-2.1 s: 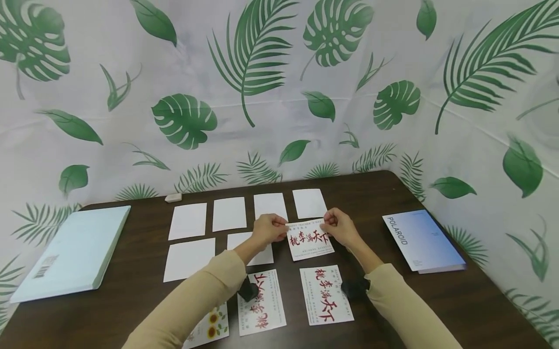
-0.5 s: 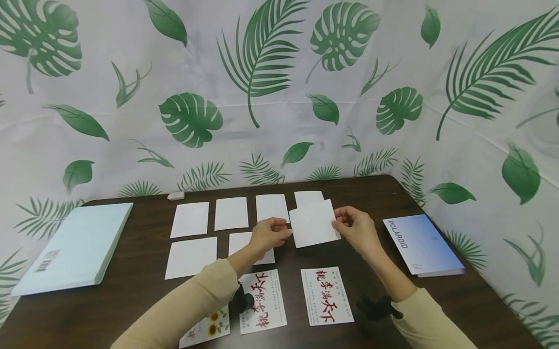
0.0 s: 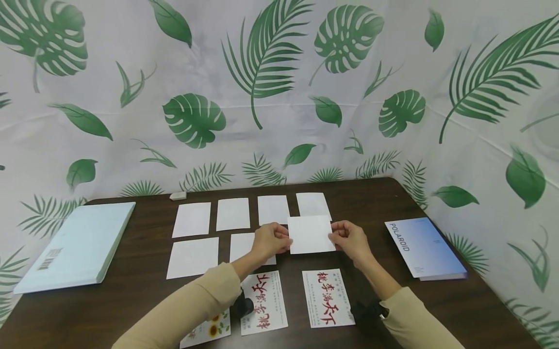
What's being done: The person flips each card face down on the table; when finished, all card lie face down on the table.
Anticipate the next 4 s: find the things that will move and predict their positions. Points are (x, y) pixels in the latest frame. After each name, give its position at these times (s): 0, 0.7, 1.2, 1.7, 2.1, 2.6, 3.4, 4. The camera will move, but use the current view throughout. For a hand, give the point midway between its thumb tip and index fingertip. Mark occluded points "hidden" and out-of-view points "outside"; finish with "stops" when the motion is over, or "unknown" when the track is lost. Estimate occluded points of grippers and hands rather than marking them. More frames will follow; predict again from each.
sunflower card with white back: (208, 323) (208, 323) (208, 323) (208, 323) (208, 323) (201, 304) stops
left hand: (293, 238) (292, 247) (290, 247) (270, 241) (216, 267) (186, 289) (188, 277) (193, 269)
right hand: (333, 232) (330, 240) (330, 240) (307, 233) (251, 261) (223, 279) (222, 276) (193, 297)

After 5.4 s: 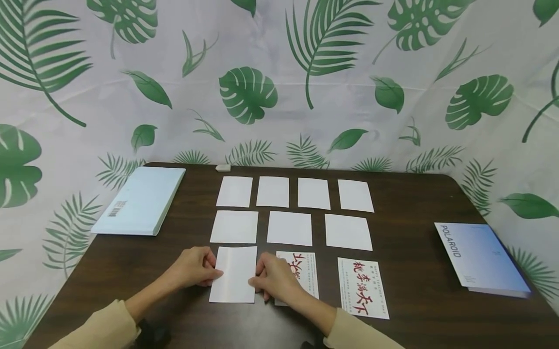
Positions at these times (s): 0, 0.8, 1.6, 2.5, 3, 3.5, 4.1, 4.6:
portrait card with red calligraphy: (297, 278) (296, 279) (294, 276) (297, 270) (300, 274) (307, 258) (294, 268) (294, 276)
left hand: (221, 272) (220, 273) (265, 249) (283, 245) (292, 245) (288, 248) (278, 270) (276, 278)
right hand: (256, 278) (314, 256) (314, 256) (296, 264) (293, 270) (325, 255) (316, 269) (315, 276)

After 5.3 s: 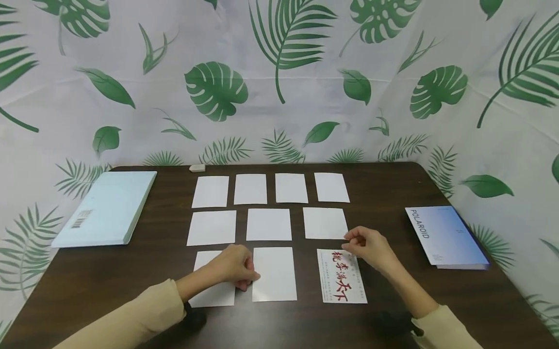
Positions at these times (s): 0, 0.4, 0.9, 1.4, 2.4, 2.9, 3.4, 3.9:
portrait card with red calligraphy: (341, 275) (342, 275) (342, 274) (340, 270) (346, 270) (349, 252) (338, 255) (337, 262)
left hand: (257, 276) (259, 274) (310, 250) (322, 249) (333, 243) (326, 251) (321, 258) (320, 265)
right hand: (345, 244) (355, 254) (355, 251) (354, 248) (339, 266) (366, 245) (357, 254) (356, 263)

